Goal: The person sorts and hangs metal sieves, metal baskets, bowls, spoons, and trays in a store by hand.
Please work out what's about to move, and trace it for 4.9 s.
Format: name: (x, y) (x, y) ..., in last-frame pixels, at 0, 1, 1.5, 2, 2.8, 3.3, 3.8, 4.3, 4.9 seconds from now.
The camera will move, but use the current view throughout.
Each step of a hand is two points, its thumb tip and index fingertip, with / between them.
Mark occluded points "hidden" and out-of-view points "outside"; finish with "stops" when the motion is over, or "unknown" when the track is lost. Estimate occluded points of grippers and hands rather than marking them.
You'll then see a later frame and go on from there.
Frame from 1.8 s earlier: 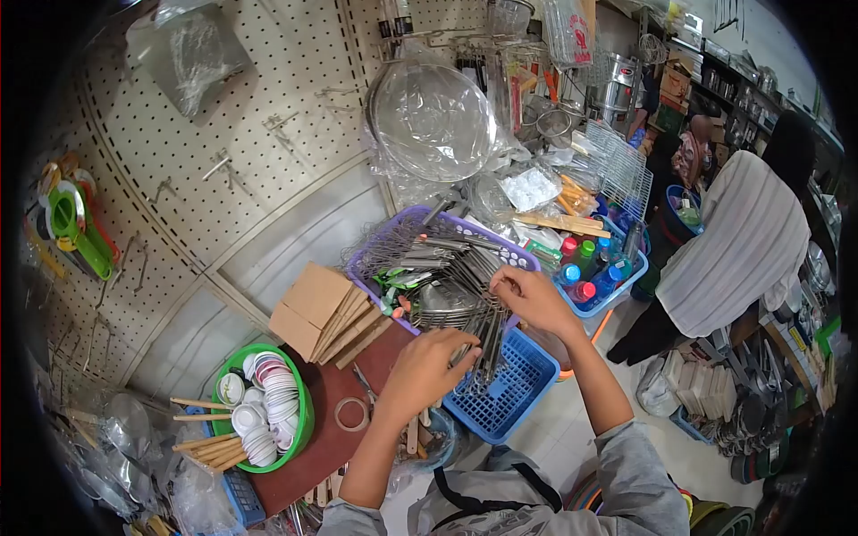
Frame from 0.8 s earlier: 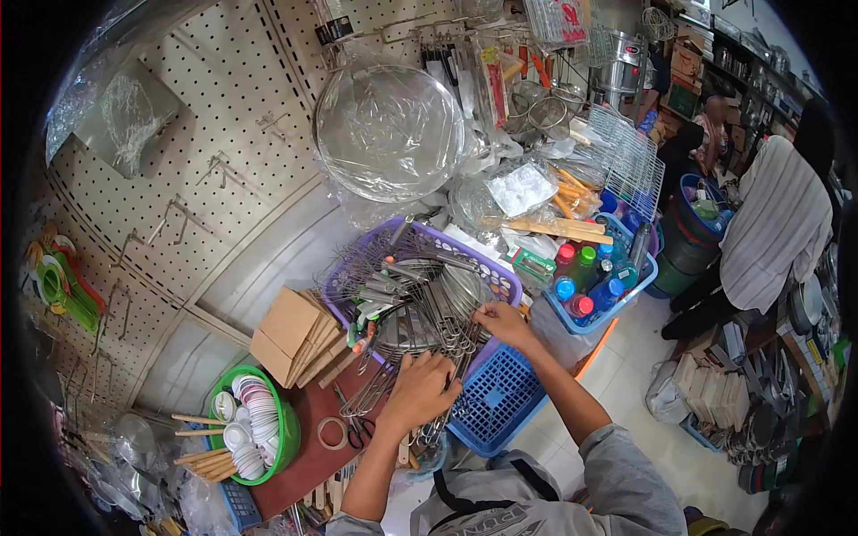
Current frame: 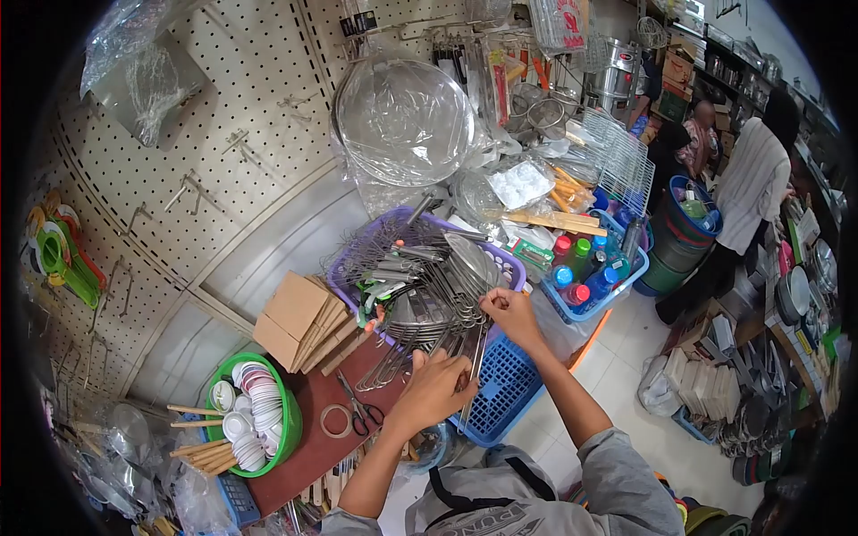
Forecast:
long-handled metal mesh sieve: (473, 264) (499, 285) (441, 287) (339, 336) (300, 464) (294, 494) (287, 493) (184, 461) (117, 428)
left hand: (476, 385)/(462, 381) (415, 383)/(422, 389) (295, 358)/(319, 376) (269, 377)/(280, 351) (275, 460)/(261, 445) (268, 488)/(255, 475) (268, 485)/(264, 475) (122, 427)/(102, 416) (65, 363)/(44, 349)
right hand: (480, 302)/(484, 309) (502, 305)/(503, 287) (479, 258)/(470, 244) (297, 299)/(303, 285) (292, 438)/(281, 423) (253, 464)/(241, 454) (183, 452)/(174, 435) (126, 413)/(101, 382) (66, 364)/(46, 338)

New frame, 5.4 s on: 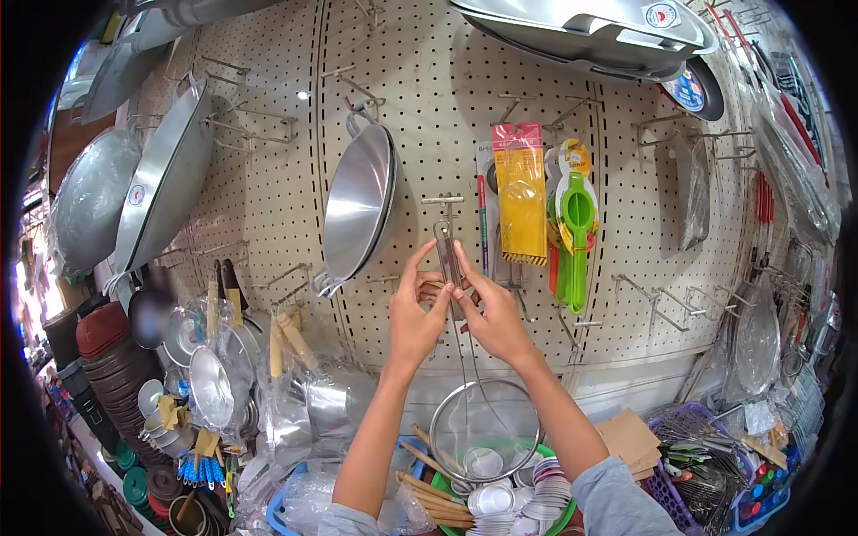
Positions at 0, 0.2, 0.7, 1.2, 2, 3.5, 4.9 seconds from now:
long-handled metal mesh sieve: (484, 427) (482, 419) (479, 423) (482, 404) (474, 392) (459, 394) (459, 394)
left hand: (451, 287)/(432, 242) (449, 285)/(430, 241) (453, 286)/(439, 242) (459, 280)/(438, 232) (465, 293)/(447, 253) (730, 480)/(731, 480) (726, 517)/(733, 500)
right hand: (457, 294)/(460, 240) (456, 292)/(458, 241) (460, 292)/(463, 243) (463, 275)/(462, 231) (465, 284)/(465, 243) (719, 518)/(722, 494) (727, 498)/(726, 500)

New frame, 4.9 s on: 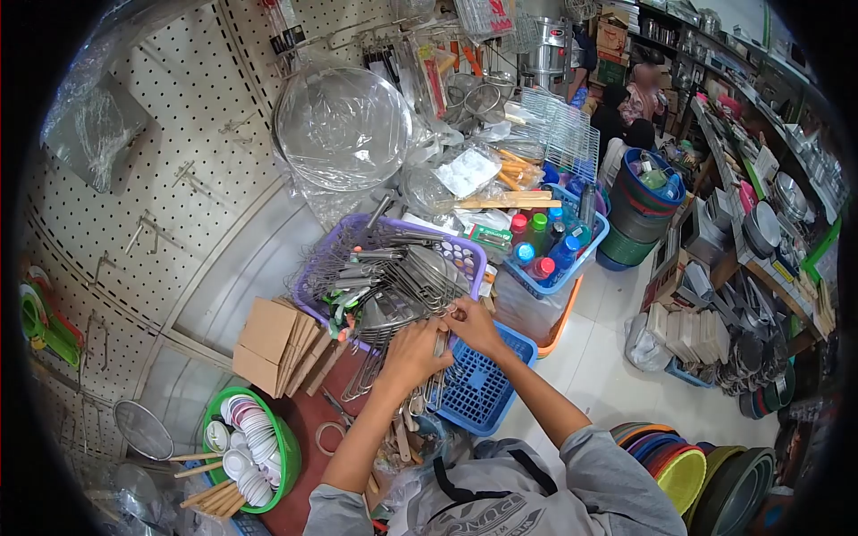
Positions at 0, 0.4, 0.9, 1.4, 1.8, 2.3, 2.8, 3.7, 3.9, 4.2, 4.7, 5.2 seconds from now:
long-handled metal mesh sieve: (433, 267) (432, 266) (433, 267) (426, 266) (445, 264) (499, 278) (551, 329) (322, 375) (299, 418) (297, 459) (291, 497) (291, 522)
left hand: (447, 354)/(441, 327) (442, 362)/(435, 339) (432, 372)/(424, 351) (425, 370)/(410, 329) (433, 377)/(415, 354) (431, 375)/(428, 353) (410, 346)/(403, 337) (261, 392)/(243, 362) (267, 437)/(240, 405) (268, 470)/(243, 443) (261, 497)/(245, 485) (265, 520)/(254, 511)
right hand: (443, 316)/(449, 315) (436, 320)/(444, 319) (458, 296)/(456, 271) (451, 298)/(446, 281) (459, 288)/(452, 277) (502, 283)/(493, 276) (522, 300)/(519, 291) (278, 341)/(270, 341) (268, 385)/(259, 378) (280, 433)/(277, 426) (261, 479)/(260, 473) (196, 482)/(191, 469)

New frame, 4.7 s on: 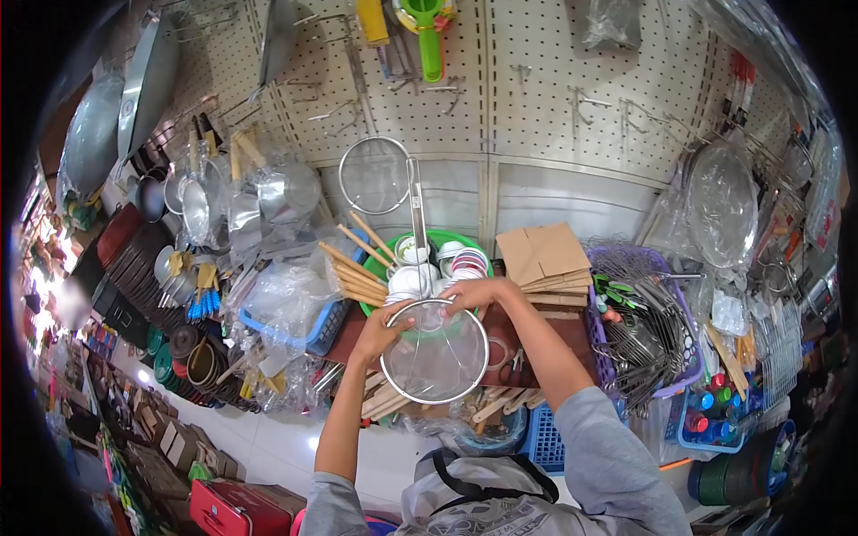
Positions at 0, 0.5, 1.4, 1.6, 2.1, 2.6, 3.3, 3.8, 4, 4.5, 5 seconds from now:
long-handled metal mesh sieve: (433, 350) (412, 363) (392, 301) (386, 265) (366, 199) (366, 194) (379, 175) (376, 177) (384, 178) stops
left hand: (416, 323)/(414, 302) (385, 335)/(383, 321) (348, 164)/(341, 134) (337, 130)/(329, 101) (318, 79)/(307, 52) (320, 66)/(313, 41) (351, 69)/(334, 41) (356, 71)/(343, 42) (360, 73)/(343, 44) (354, 78)/(340, 50) (337, 116)/(341, 107)
right hand: (441, 316)/(436, 310) (392, 255)/(394, 243) (353, 169)/(365, 129) (344, 137)/(353, 98) (322, 85)/(329, 49) (325, 72)/(334, 39) (351, 65)/(353, 37) (353, 67)/(356, 40) (356, 69)/(354, 42) (360, 80)/(358, 48) (363, 140)/(364, 113)

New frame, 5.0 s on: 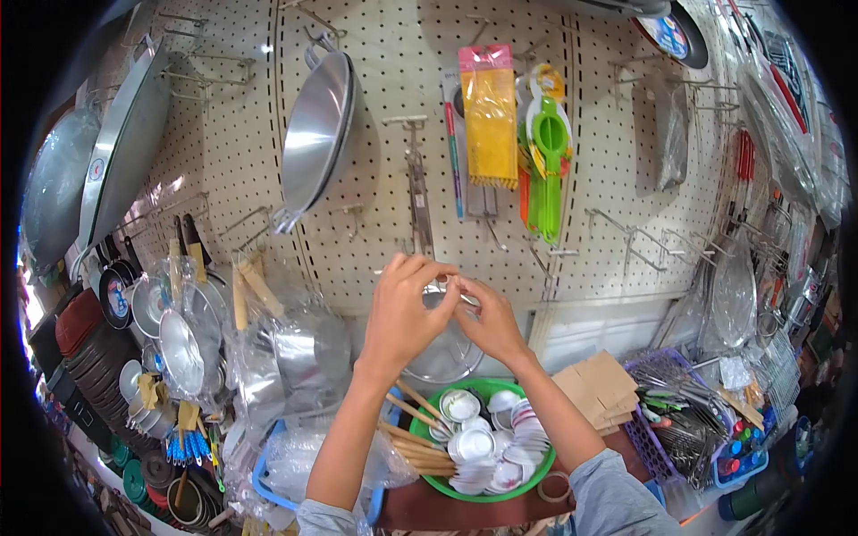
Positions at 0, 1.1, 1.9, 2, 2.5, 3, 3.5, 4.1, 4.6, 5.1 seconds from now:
long-handled metal mesh sieve: hidden hidden (722, 421) (722, 421) (724, 418) (734, 414) (730, 411) (759, 428) (734, 467) (623, 521)
left hand: (450, 285)/(452, 271) (683, 471)/(680, 471) (714, 469)/(718, 453) (711, 470)/(717, 449) (711, 470)/(719, 445) (709, 474)/(712, 464) (717, 482)/(721, 473) (738, 450)/(736, 456) (698, 394)/(700, 381) (613, 434)/(613, 424)
right hand: (452, 307)/(451, 271) (683, 497)/(680, 478) (712, 456)/(710, 453) (709, 454)/(706, 453) (708, 449)/(704, 452) (720, 451)/(728, 437) (720, 439)/(732, 414) (762, 435)/(762, 423) (747, 440)/(737, 428) (646, 486)/(632, 471)

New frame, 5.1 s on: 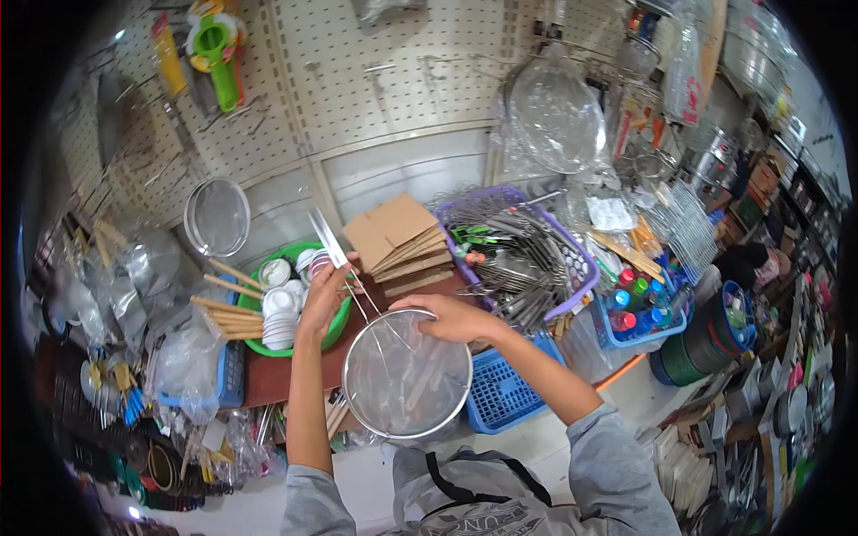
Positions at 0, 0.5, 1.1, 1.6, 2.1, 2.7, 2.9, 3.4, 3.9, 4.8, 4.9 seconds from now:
long-handled metal mesh sieve: (406, 373) (329, 378) (294, 389) (281, 372) (246, 348) (217, 305) (204, 277) (187, 228) (199, 219) (202, 214) (204, 209)
left hand: (346, 265)/(356, 256) (300, 360)/(299, 348) (269, 371)/(265, 368) (260, 345)/(261, 347) (198, 267)/(187, 245) (177, 208)/(165, 184) (162, 180)/(151, 158) (143, 136)/(132, 119) (161, 130)/(147, 109) (177, 122)/(161, 105) (176, 121)/(161, 104)
right hand: (418, 329)/(390, 308) (332, 339)/(314, 323) (280, 355)/(270, 343) (227, 264)/(231, 242) (202, 254)/(199, 208) (178, 211)/(177, 171) (164, 181)/(161, 143) (147, 139)/(143, 103) (162, 131)/(155, 98) (172, 122)/(167, 94) (172, 121)/(167, 93)

